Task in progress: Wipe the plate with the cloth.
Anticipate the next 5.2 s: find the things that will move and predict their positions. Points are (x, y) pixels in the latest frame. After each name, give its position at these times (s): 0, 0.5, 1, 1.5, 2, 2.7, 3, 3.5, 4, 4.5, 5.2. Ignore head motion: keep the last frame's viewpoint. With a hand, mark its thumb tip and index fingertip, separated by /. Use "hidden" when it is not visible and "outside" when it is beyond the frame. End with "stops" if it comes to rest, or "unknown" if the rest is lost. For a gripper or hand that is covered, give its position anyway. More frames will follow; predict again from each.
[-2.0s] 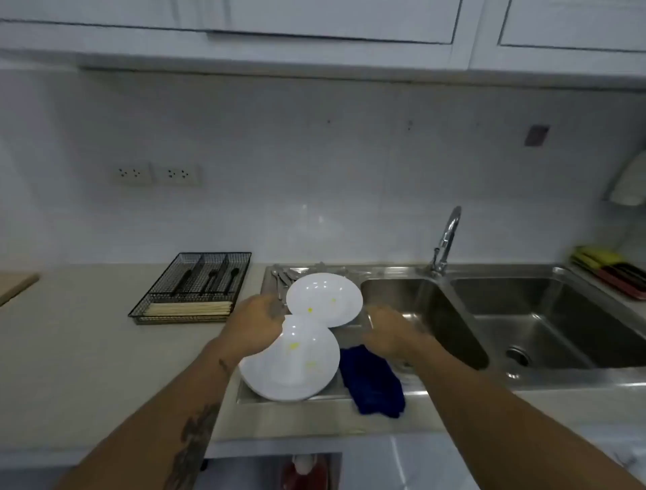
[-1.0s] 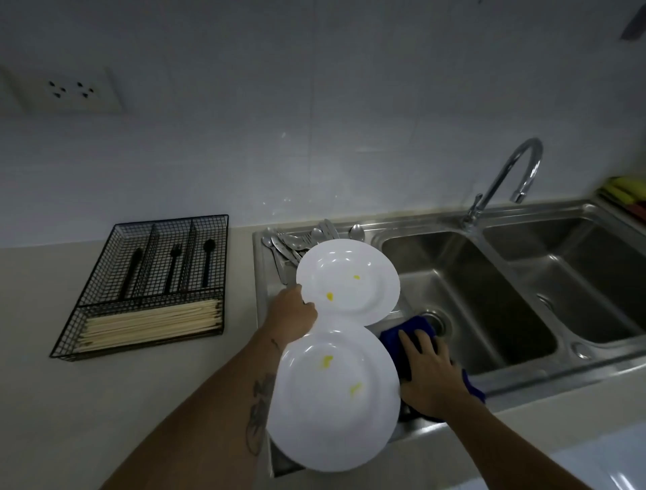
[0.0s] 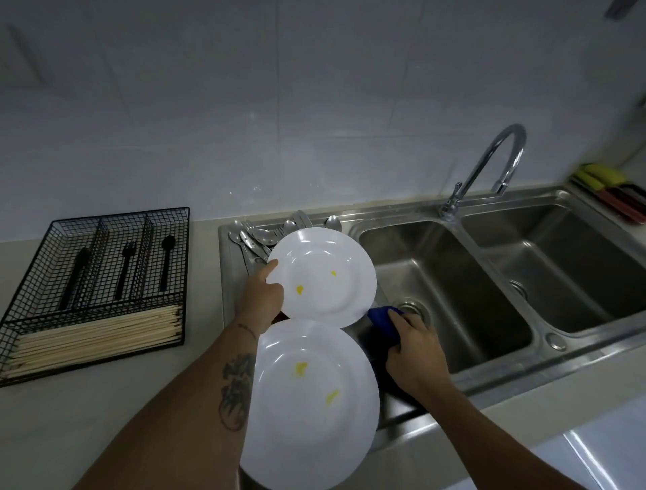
white deep plate: (322, 277) (322, 256) (370, 261) (381, 259) (359, 252) (355, 272) (353, 305) (342, 285) (339, 252) (356, 271) (353, 276)
dark blue cloth: (389, 331) (348, 259) (334, 246) (358, 261) (401, 236) (399, 209) (381, 216) (409, 231) (327, 283) (391, 204) (412, 230)
left hand: (272, 292)/(277, 262) (269, 270)/(270, 235) (284, 255)/(300, 212) (291, 248)/(304, 199) (265, 255)/(273, 194) (272, 273)/(256, 184) (290, 237)/(310, 169) (274, 230)/(287, 183) (253, 212)/(258, 170) (276, 233)/(280, 186) (283, 217)/(295, 179)
right hand: (397, 349)/(392, 310) (358, 284)/(355, 247) (328, 275)/(320, 248) (343, 298)/(332, 254) (382, 288)/(387, 236) (393, 246)/(399, 181) (391, 252)/(374, 186) (404, 279)/(414, 218) (353, 327)/(317, 284) (381, 256)/(387, 188) (416, 282)/(414, 221)

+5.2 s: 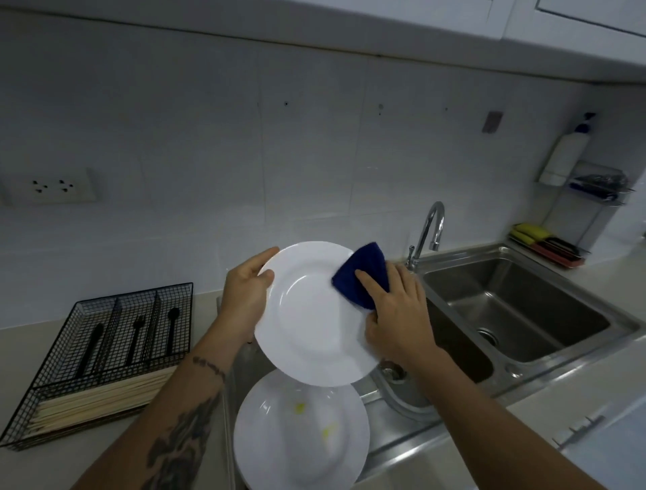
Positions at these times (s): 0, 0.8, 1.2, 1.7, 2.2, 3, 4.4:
white deep plate: (323, 313) (330, 303) (323, 305) (330, 316) (314, 293) (316, 296) (311, 295)
dark blue cloth: (363, 278) (352, 274) (355, 266) (353, 266) (312, 307) (354, 258) (357, 288)
left hand: (270, 274)/(278, 248) (277, 267)/(284, 240) (267, 267)/(276, 240) (277, 266)/(289, 243) (252, 263)/(257, 240) (280, 260)/(286, 271) (248, 257)/(259, 233)
right hand: (369, 313)/(362, 270) (352, 307)/(344, 266) (356, 301)/(355, 257) (352, 298)/(348, 256) (314, 342)/(304, 299) (357, 295)/(354, 247) (352, 269)/(361, 240)

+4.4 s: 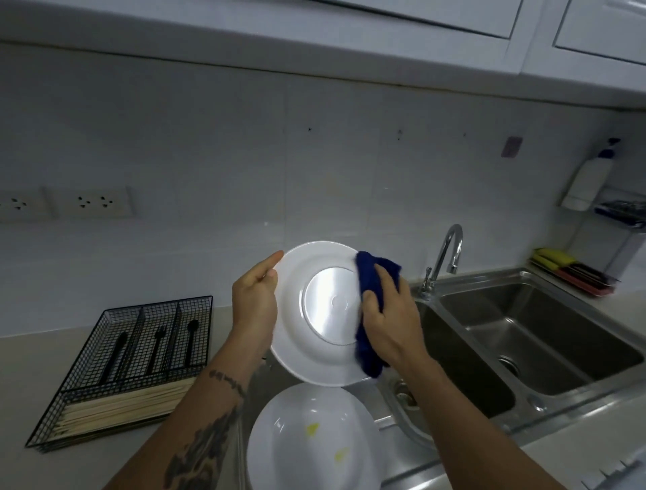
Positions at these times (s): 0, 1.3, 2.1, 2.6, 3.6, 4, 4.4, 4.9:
white deep plate: (328, 313) (359, 331) (367, 306) (344, 313) (337, 340) (333, 341) (333, 357) (322, 328)
dark blue cloth: (373, 308) (407, 309) (344, 291) (381, 304) (378, 321) (382, 330) (393, 345) (366, 336)
left hand: (270, 274)/(281, 251) (305, 280)/(320, 264) (317, 274)/(320, 264) (289, 279)/(299, 260) (292, 289)/(311, 272) (287, 286)/(302, 264) (306, 296)/(319, 272) (293, 287)/(294, 273)
right hand: (369, 289)/(378, 261) (402, 303)/(400, 267) (336, 311)/(327, 276) (380, 284)/(376, 254) (377, 304)/(376, 271) (384, 310)/(381, 278) (380, 316)/(372, 289) (368, 349)/(361, 316)

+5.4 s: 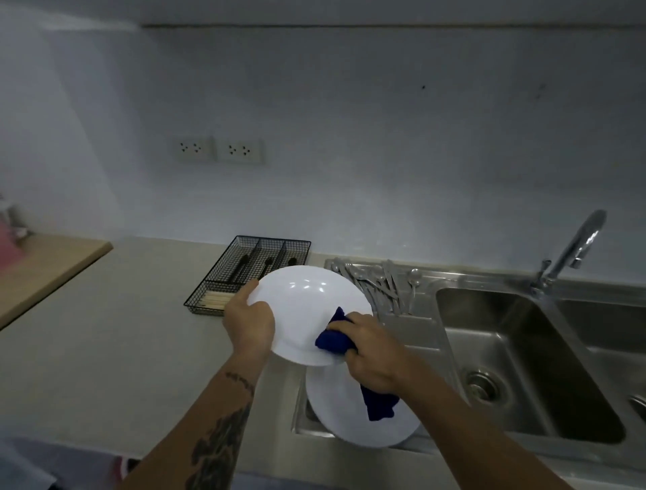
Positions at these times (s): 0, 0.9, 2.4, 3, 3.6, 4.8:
white deep plate: (308, 314) (246, 371) (220, 369) stops
white shallow plate: (358, 404) (358, 404) (358, 404) (362, 385) (357, 370) (395, 358)
dark blue cloth: (350, 351) (269, 395) (377, 404) (406, 412) (392, 405) (387, 322)
left hand: (257, 311)/(256, 281) (193, 354)/(197, 331) (316, 365)/(314, 344) (315, 362)/(311, 345) (312, 345)/(320, 323) (350, 300)/(366, 273)
right hand: (349, 349)/(327, 324) (261, 387)/(259, 358) (375, 396)/(372, 367) (404, 410)/(393, 380) (394, 401)/(386, 375) (372, 315)/(387, 289)

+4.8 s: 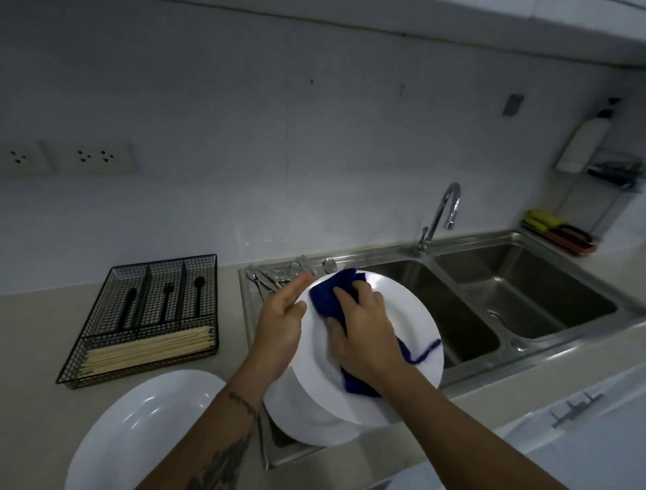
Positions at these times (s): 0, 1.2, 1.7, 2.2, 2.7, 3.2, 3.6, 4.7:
white shallow plate: (363, 347) (322, 309) (335, 303) (324, 296) (321, 287) (339, 334) (351, 321) (331, 296)
dark blue cloth: (346, 315) (353, 291) (307, 297) (335, 302) (339, 266) (377, 302) (397, 300) (353, 288)
left hand: (302, 305)/(314, 273) (265, 279)/(258, 252) (271, 274)/(265, 249) (261, 268)/(252, 244) (260, 269)/(252, 249) (294, 271)/(305, 241) (305, 271)/(309, 238) (277, 258)/(273, 234)
right hand: (331, 314)/(337, 283) (342, 302)/(351, 260) (299, 327)/(291, 284) (309, 325)/(322, 271) (325, 277)/(328, 228) (367, 305)/(355, 244) (385, 298)/(382, 247) (346, 276)/(352, 231)

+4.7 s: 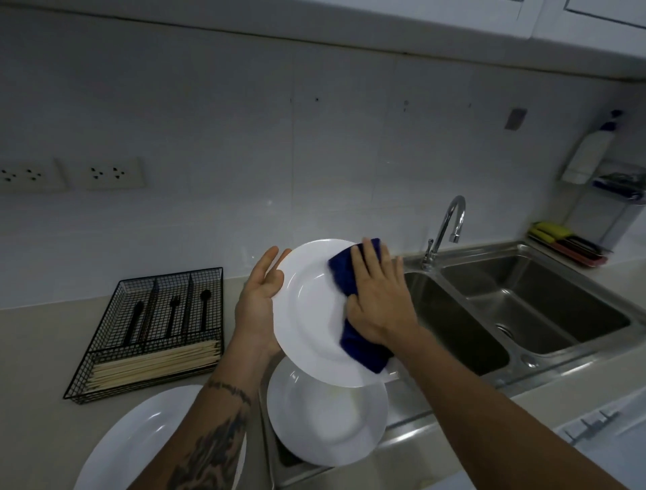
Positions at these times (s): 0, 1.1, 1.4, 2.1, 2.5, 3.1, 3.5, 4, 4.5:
white shallow plate: (337, 312) (325, 310) (328, 304) (353, 333) (352, 333) (344, 326) (337, 314) (343, 323) (358, 339)
dark blue cloth: (358, 303) (359, 317) (357, 332) (374, 312) (340, 288) (336, 293) (370, 305) (379, 318) (406, 338)
left hand: (283, 274)/(279, 250) (282, 272)/(289, 274) (298, 280)/(300, 282) (307, 308)/(308, 273) (308, 309)/(307, 274) (305, 292)/(300, 262) (290, 293)/(281, 252) (296, 305)/(285, 266) (300, 316)/(308, 282)
right hand: (352, 292)/(357, 246) (368, 309)/(365, 269) (362, 334)/(361, 292) (375, 279)/(374, 264) (336, 313)/(330, 269) (323, 331)/(320, 279) (367, 288)/(365, 245) (363, 298)/(380, 257) (392, 323)/(399, 281)

